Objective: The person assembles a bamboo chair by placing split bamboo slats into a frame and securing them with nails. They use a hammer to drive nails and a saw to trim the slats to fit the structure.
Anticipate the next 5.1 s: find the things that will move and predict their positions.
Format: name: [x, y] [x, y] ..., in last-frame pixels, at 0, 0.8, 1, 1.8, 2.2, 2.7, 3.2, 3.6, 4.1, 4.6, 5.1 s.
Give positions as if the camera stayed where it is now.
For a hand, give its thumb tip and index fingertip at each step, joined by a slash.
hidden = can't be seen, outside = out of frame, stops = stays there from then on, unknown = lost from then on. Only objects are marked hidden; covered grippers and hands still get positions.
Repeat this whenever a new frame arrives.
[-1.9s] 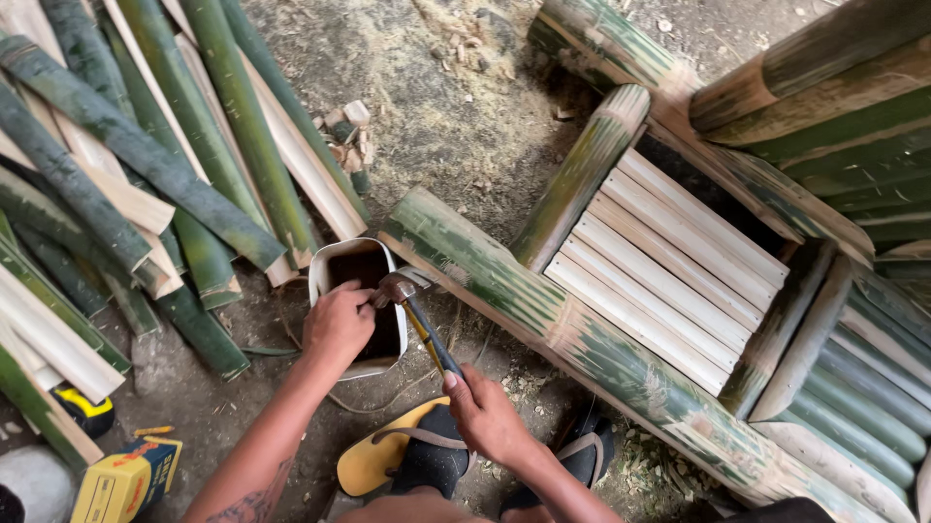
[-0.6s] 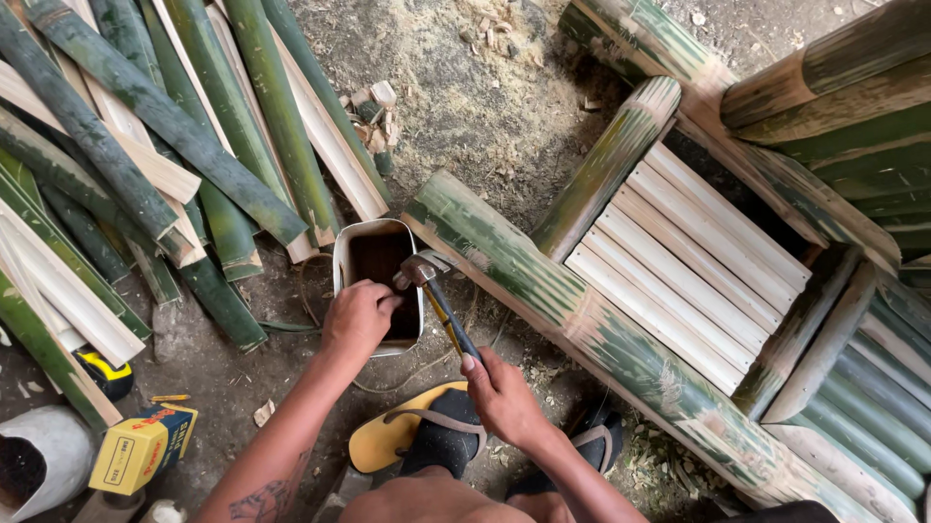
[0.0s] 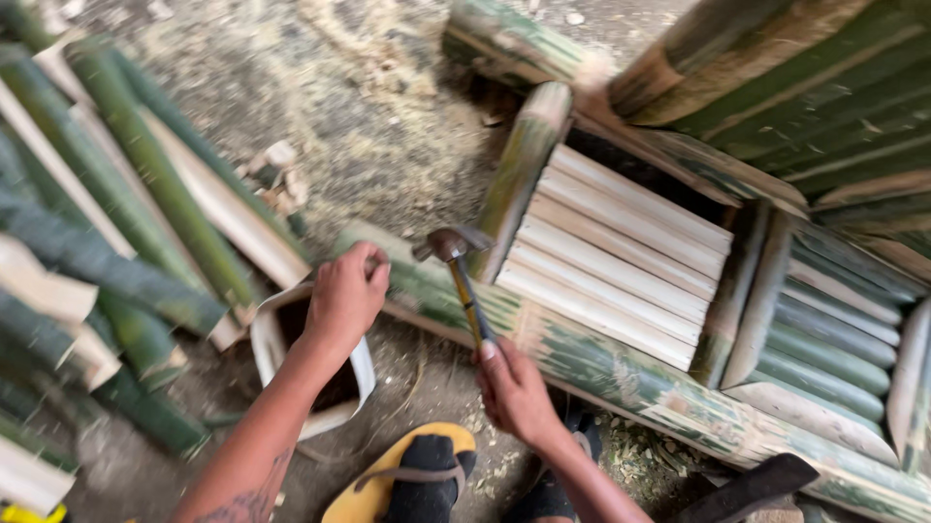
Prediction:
claw hammer with yellow and black handle: [465, 288] [592, 197] [578, 189] [603, 180] [626, 194] [616, 199] [622, 267] stops
left hand: [386, 266]/[382, 261] [562, 146]/[562, 149] [561, 145]/[560, 149] [638, 181]/[625, 183] [637, 180]/[638, 172] [639, 179]/[629, 180] [527, 289]/[520, 286] [208, 347]/[212, 338] [207, 335]/[185, 334] [174, 380]/[111, 399] [106, 369]/[65, 382]
right hand: [488, 349]/[479, 366] [610, 227]/[593, 249] [595, 222]/[587, 242] [625, 210]/[625, 231] [644, 207]/[637, 224] [640, 218]/[639, 235] [572, 275]/[591, 257] [223, 371]/[213, 350] [195, 406]/[187, 387] [165, 421]/[160, 403] [176, 430]/[173, 414]

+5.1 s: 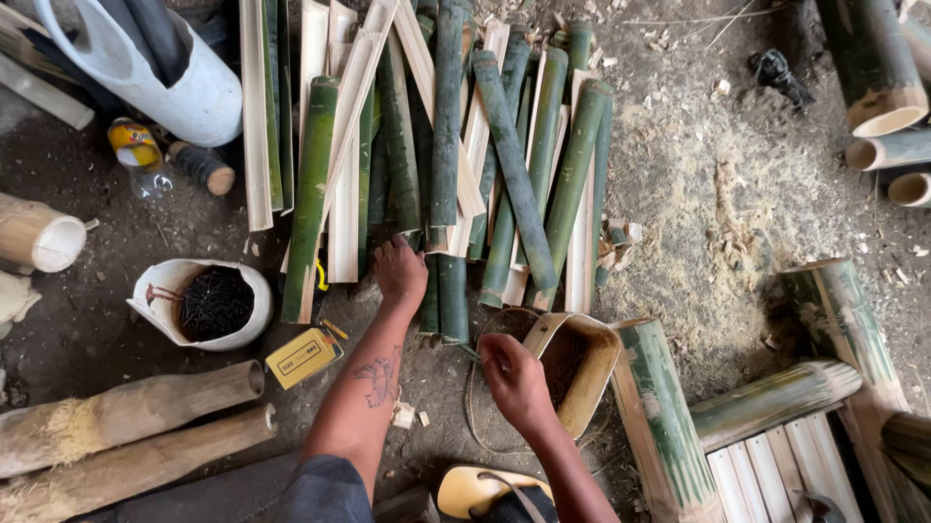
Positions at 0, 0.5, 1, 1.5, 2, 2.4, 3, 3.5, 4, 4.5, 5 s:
pale split bamboo slat: hidden [564, 302] outside outside outside outside outside outside outside outside outside
left hand: [421, 250]/[397, 235] [605, 423]/[614, 432] outside/[793, 497] [884, 486]/[922, 489] [876, 476]/[910, 469] outside outside outside outside outside outside
right hand: [484, 354]/[483, 340] [617, 330]/[598, 316] outside outside outside outside outside outside outside outside outside

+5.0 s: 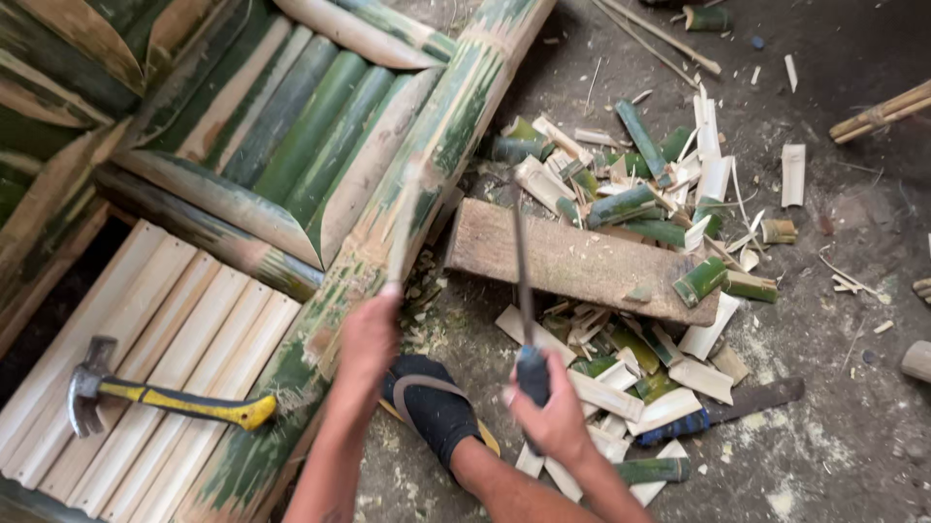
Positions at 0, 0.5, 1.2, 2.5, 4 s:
pale split bamboo slat: [399, 254] [511, 262] [507, 294] [502, 275] [27, 390]
machete with dark handle: [525, 298] [498, 228] [511, 243] [500, 237] [540, 222]
left hand: [387, 294]/[401, 319] [499, 283]/[491, 319] [460, 382]/[455, 382] [458, 361]/[453, 364] [54, 432]/[3, 417]
right hand: [509, 397]/[522, 366] [511, 330]/[526, 302] [511, 337]/[523, 322] [506, 319]/[518, 305] [118, 305]/[85, 295]

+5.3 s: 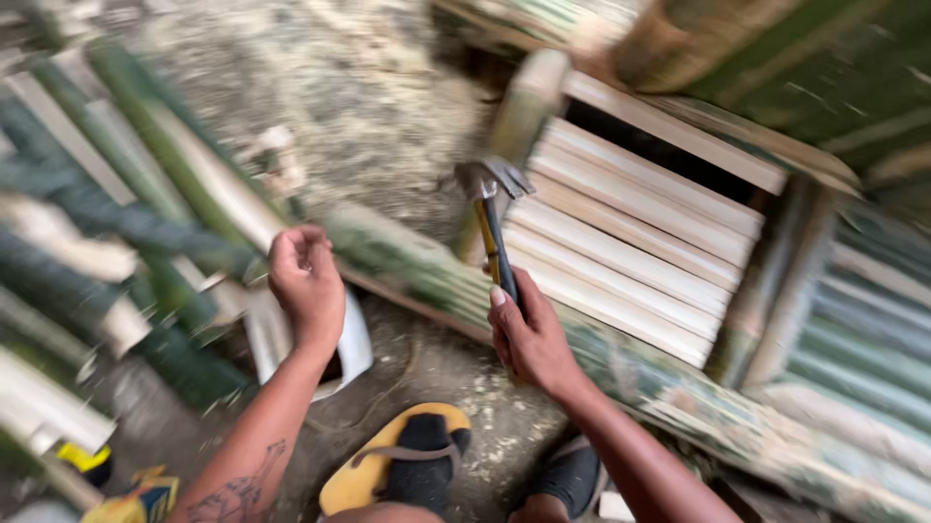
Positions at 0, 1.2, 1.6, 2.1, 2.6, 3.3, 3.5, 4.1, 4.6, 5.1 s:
claw hammer with yellow and black handle: [495, 247] [651, 287] [855, 325] [824, 255] [838, 235] [821, 231] [815, 239] [850, 237] [850, 224] [809, 263]
pale split bamboo slat: [673, 134] [673, 134] [690, 144] [687, 139] [677, 137] stops
left hand: [322, 249]/[327, 242] [557, 256]/[554, 249] [749, 186]/[750, 189] [782, 183]/[779, 180] [773, 180]/[774, 177] [767, 179]/[769, 174] [767, 177]/[770, 167] [724, 176]/[741, 171] [726, 172]/[741, 167] [724, 173]/[744, 163]
right hand: [486, 302]/[481, 270] [642, 364]/[636, 336] [802, 369]/[782, 360] [796, 292]/[786, 297] [801, 278]/[797, 284] [787, 272]/[786, 283] [781, 277]/[777, 290] [803, 272]/[795, 279] [807, 267]/[798, 275] [774, 303]/[750, 315]

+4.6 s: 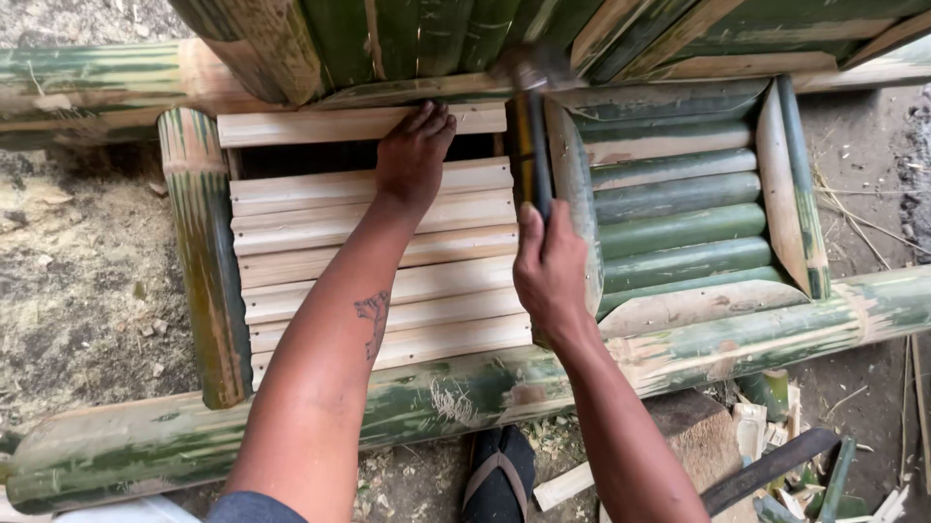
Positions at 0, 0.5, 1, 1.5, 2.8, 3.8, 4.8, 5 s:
claw hammer with yellow and black handle: [531, 145] [539, 193] [489, 234] outside [217, 419] [270, 169] [238, 160] [245, 143]
pale split bamboo slat: [362, 123] [362, 122] [345, 129] [345, 129] [345, 129] [335, 131] [311, 149] [311, 149]
left hand: [439, 131]/[451, 117] [439, 133]/[449, 113] [395, 193]/[403, 189] outside outside [230, 131]/[229, 134] [227, 172]/[202, 127] [227, 176]/[208, 131]
right hand: [526, 207]/[533, 213] [535, 248]/[531, 266] [493, 288]/[496, 302] outside [255, 469]/[275, 471] [291, 229]/[325, 240] [263, 213]/[299, 222] [247, 203]/[275, 207]

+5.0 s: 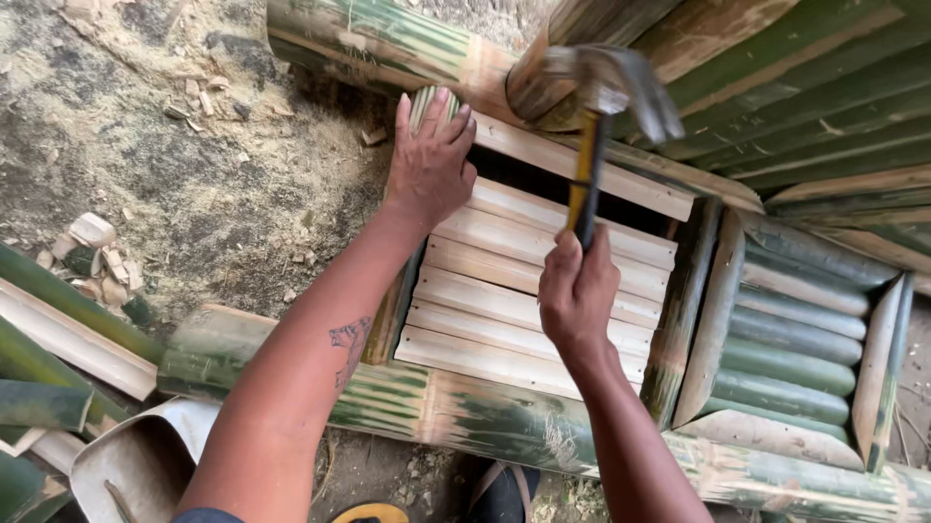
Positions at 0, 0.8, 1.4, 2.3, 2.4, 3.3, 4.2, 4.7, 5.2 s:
claw hammer with yellow and black handle: [589, 167] [350, 319] [225, 499] [278, 463] [275, 471] [607, 250] [635, 254] [658, 276] [621, 230]
left hand: [470, 160]/[473, 114] [148, 357]/[152, 358] [189, 472]/[186, 473] [190, 483]/[154, 470] [199, 482]/[170, 454] [559, 189]/[564, 185] [561, 182]/[558, 170] [543, 202]/[544, 170] [537, 205]/[541, 170]
right hand: [566, 215]/[558, 222] [392, 386]/[406, 388] outside [325, 514]/outside [325, 517]/outside [597, 297]/[589, 311] [619, 310]/[608, 321] [625, 301]/[622, 299] [611, 280]/[605, 301]

